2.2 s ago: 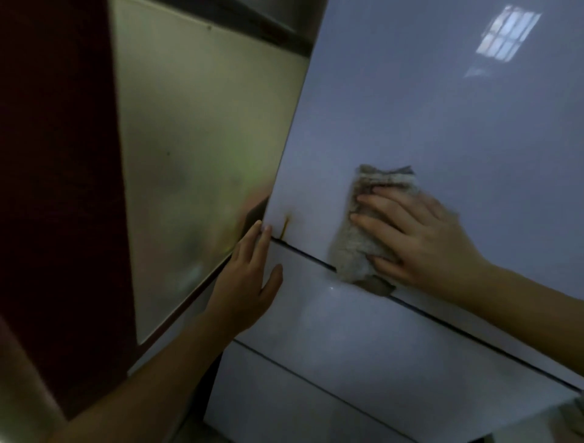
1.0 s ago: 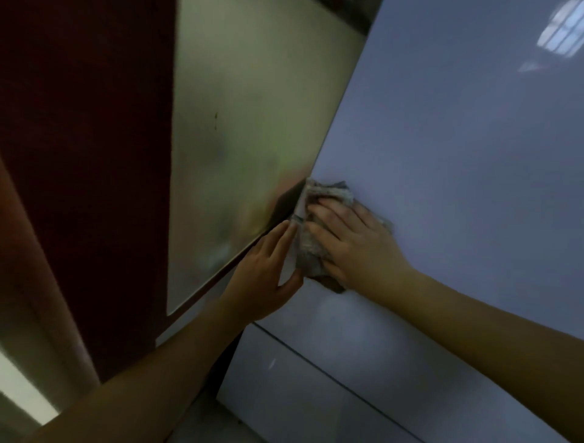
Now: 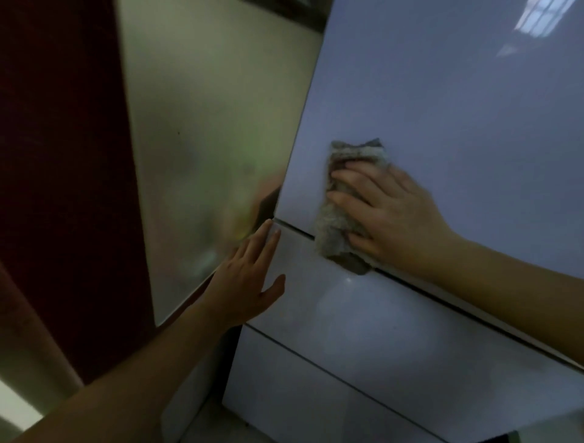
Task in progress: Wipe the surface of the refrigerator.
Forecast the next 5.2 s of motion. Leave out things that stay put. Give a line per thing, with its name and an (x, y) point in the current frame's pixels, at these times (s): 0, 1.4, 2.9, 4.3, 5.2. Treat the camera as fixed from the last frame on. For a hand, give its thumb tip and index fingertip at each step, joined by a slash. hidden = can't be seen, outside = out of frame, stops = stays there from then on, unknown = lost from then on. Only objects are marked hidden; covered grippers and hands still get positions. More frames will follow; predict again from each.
grey cleaning rag: (351, 206) outside hidden outside outside
left hand: (285, 274)/(274, 229) outside outside outside outside
right hand: (345, 218)/(341, 184) outside unknown

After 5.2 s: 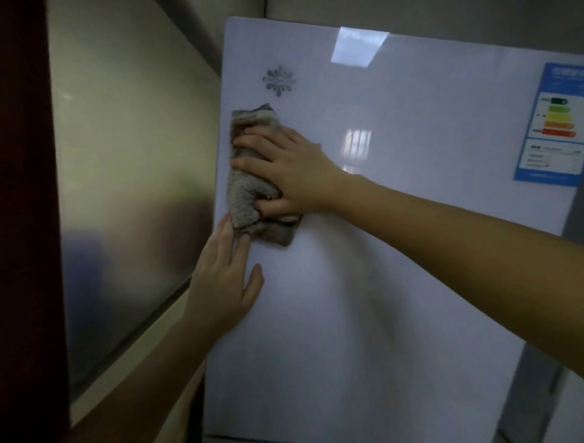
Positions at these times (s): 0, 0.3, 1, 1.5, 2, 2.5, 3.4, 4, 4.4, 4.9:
grey cleaning rag: (260, 177) (326, 202) (468, 263) (259, 226) (441, 283) (425, 295) (396, 326) (415, 355) (257, 359) (438, 407)
left hand: (258, 261)/(245, 226) (261, 269)/(248, 226) (259, 272)/(245, 229) (253, 291)/(236, 249) (256, 301)/(242, 258) (248, 313)/(239, 275) (247, 329)/(240, 291) (259, 330)/(251, 292) (244, 331)/(249, 293) (252, 333)/(250, 293)
right hand: (253, 202)/(240, 159) (322, 222)/(312, 177) (457, 281)/(455, 232) (249, 250)/(242, 207) (433, 302)/(429, 255) (416, 314)/(411, 268) (391, 348)/(381, 305) (405, 375)/(393, 333) (252, 386)/(240, 342) (435, 425)/(422, 383)

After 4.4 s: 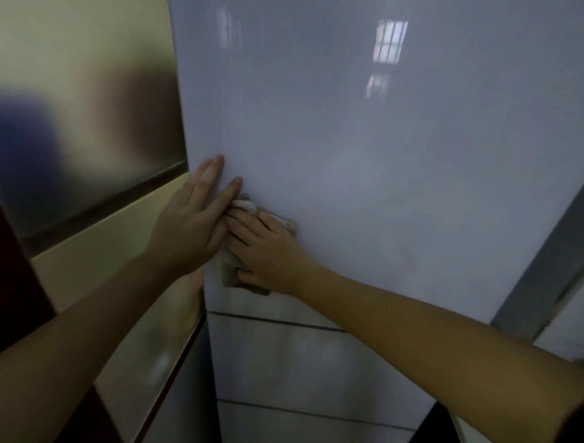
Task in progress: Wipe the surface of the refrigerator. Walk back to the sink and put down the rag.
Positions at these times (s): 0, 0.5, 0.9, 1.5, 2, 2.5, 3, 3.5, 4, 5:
grey cleaning rag: (248, 247) (435, 294) (443, 302) (243, 299) (307, 317) (441, 336) (478, 226) (514, 103) (460, 318) hidden
left hand: (228, 213)/(231, 175) (238, 216)/(233, 175) (234, 242)/(228, 205) (226, 265)/(222, 234) (241, 281)/(240, 248) (288, 294)/(286, 259) (330, 224)/(322, 181) (342, 160)/(326, 109) (349, 275)/(331, 244) outside
right hand: (244, 269)/(230, 230) (429, 310)/(421, 273) (432, 321)/(426, 286) (238, 311)/(228, 286) (300, 327)/(289, 303) (435, 347)/(433, 316) (457, 234)/(494, 192) (464, 135)/(544, 53) (447, 319)/(469, 297) unknown

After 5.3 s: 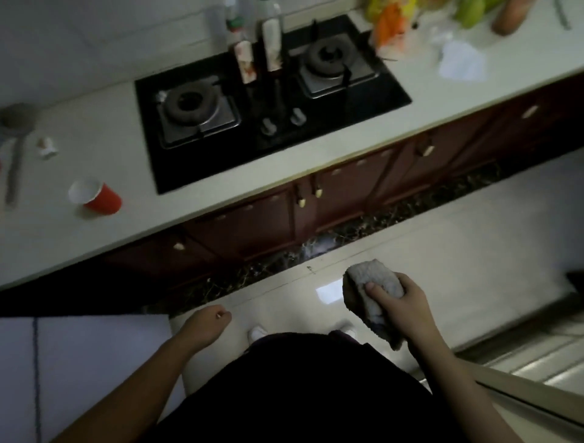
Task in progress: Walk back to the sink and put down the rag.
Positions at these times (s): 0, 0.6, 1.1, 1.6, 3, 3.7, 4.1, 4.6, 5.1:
grey cleaning rag: (372, 296) (530, 263) outside outside outside outside outside outside outside
left hand: (226, 317)/(220, 333) (346, 221)/(341, 233) (525, 159)/(516, 167) (548, 123)/(543, 129) outside outside outside outside outside
right hand: (366, 283)/(376, 280) (525, 255)/(535, 260) outside outside outside outside outside outside outside

